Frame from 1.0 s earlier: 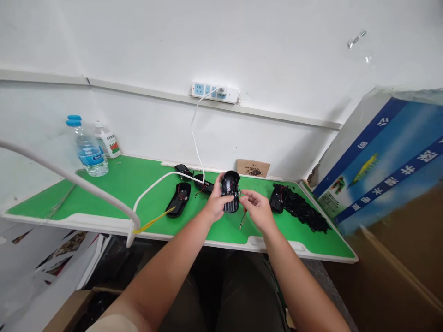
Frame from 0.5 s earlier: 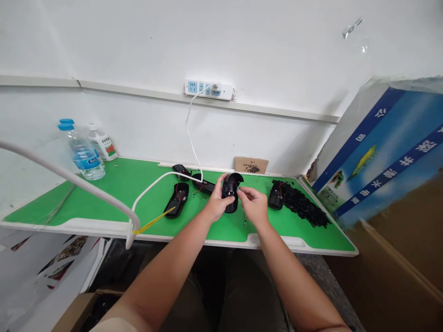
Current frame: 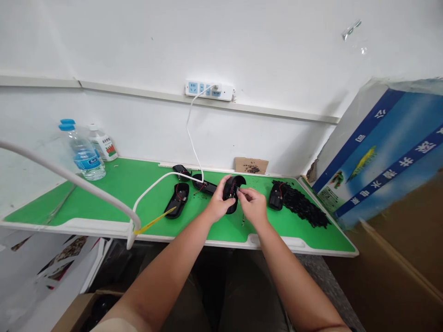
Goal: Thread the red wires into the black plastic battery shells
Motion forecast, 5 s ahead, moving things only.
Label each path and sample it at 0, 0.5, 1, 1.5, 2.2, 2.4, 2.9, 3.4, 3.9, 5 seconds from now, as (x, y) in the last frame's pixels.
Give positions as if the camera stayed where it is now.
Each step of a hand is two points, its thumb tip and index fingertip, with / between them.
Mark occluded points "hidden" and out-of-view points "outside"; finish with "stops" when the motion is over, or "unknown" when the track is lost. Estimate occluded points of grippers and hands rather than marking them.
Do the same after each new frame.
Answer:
black battery shell with wires: (233, 193) (234, 191) (234, 191) (226, 189) (226, 189) (229, 194) (224, 193) (224, 192) (221, 193) (219, 194)
left hand: (236, 201)/(231, 176) (237, 200)/(234, 178) (238, 200)/(234, 178) (230, 195)/(222, 174) (232, 196)/(221, 175) (234, 196)/(226, 178) (231, 187)/(228, 181) (231, 188)/(227, 188) (227, 186)/(225, 186) (226, 188)/(224, 189)
right hand: (239, 192)/(236, 191) (239, 193)/(235, 194) (241, 193)/(237, 192) (235, 193)/(234, 183) (233, 200)/(225, 192) (227, 197)/(216, 196) (280, 193)/(277, 189) (286, 208)/(286, 205) (288, 207)/(287, 208) (299, 206)/(301, 205)

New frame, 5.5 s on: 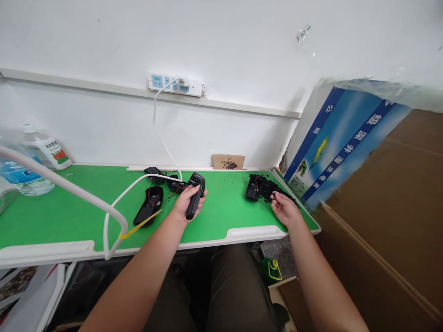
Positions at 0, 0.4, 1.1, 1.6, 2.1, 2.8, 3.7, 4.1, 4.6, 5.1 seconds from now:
black battery shell with wires: (195, 195) (197, 195) (196, 196) (196, 196) (200, 198) (201, 198) (204, 207) (207, 203) (204, 202) (198, 198)
small black plastic piece: (273, 195) (236, 182) (220, 184) (217, 184) (212, 189) (211, 190) hidden hidden hidden hidden
left hand: (203, 188)/(201, 189) (203, 187)/(201, 189) (204, 184)/(200, 187) (205, 184)/(200, 187) (209, 186)/(201, 184) (209, 186)/(201, 184) (213, 193)/(207, 190) (211, 185)/(207, 187) (217, 198)/(204, 189) (210, 194)/(196, 184)
right hand: (274, 195)/(274, 193) (239, 181)/(239, 182) (220, 182)/(221, 184) (220, 184)/(219, 183) (216, 188)/(213, 187) (212, 189)/(213, 188) (213, 196)/(210, 199) (214, 189)/(209, 195) (212, 192)/(209, 198) (214, 187)/(210, 190)

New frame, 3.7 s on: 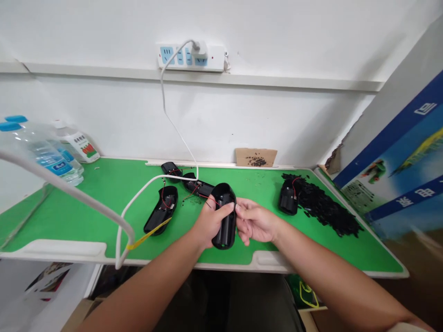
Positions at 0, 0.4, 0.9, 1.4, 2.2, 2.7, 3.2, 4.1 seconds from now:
black battery shell with wires: (224, 216) (228, 211) (223, 210) (217, 204) (186, 208) (179, 220) stops
black battery shell with wires: (161, 210) (161, 210) (161, 210) (161, 210) (145, 211) (147, 211) (147, 211) (129, 189)
black battery shell with wires: (289, 197) (289, 197) (289, 197) (289, 197) (286, 197) (288, 198) (279, 194) (279, 194)
left hand: (236, 204)/(228, 198) (233, 193)/(228, 193) (241, 213)/(223, 196) (231, 205)/(214, 188) (189, 211)/(159, 186) (236, 221)/(238, 220) (205, 218)/(204, 209) (116, 209)/(120, 192)
right hand: (236, 209)/(231, 210) (237, 199)/(230, 204) (234, 202)/(230, 208) (236, 195)/(231, 197) (289, 210)/(295, 198) (294, 210)/(297, 200) (304, 204)/(301, 202) (195, 188)/(197, 184)

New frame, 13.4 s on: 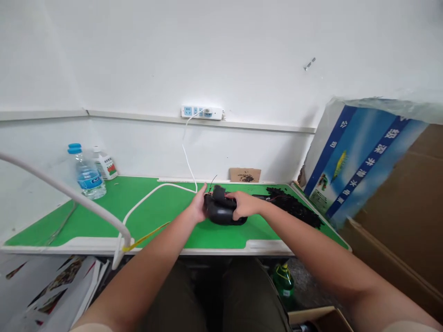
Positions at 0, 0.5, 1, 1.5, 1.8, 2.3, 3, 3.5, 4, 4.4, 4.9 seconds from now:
black battery shell with wires: (223, 213) (215, 215) (210, 211) (214, 212) (214, 208) (216, 206) stops
black battery shell with wires: (220, 196) (216, 199) (207, 195) (210, 199) (188, 178) (209, 174) (243, 168) (250, 185) (231, 200) (229, 185) (228, 184)
right hand: (234, 218)/(224, 204) (226, 218)/(223, 191) (225, 216)/(223, 201) (229, 209)/(227, 207) (230, 208)/(228, 204) (232, 202)/(232, 196) (260, 158)/(250, 159) (262, 172)/(243, 172) (239, 187)/(230, 182) (239, 175)/(231, 169) (226, 187)/(224, 186)

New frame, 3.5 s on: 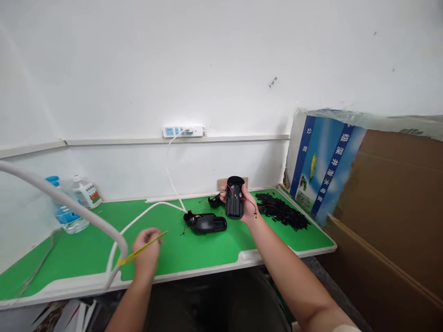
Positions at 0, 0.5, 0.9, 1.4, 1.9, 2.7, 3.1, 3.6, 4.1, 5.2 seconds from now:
black battery shell with wires: (235, 197) (217, 215) (216, 200) (214, 199) (211, 204) (204, 202) (205, 202) (211, 206) stops
left hand: (159, 231)/(158, 230) (221, 213)/(221, 209) (218, 198)/(214, 188) (216, 204)/(210, 187) (213, 202)/(208, 191) (208, 199)/(201, 192) (206, 199)/(203, 191) (212, 202)/(209, 190) stops
right hand: (243, 184)/(227, 186) (223, 201)/(216, 196) (224, 189)/(217, 183) (212, 202)/(211, 201) (217, 194)/(214, 196) (221, 201)/(218, 199) (221, 200)/(217, 197) (212, 205)/(212, 205) (211, 205)/(211, 207) (212, 205)/(214, 209)

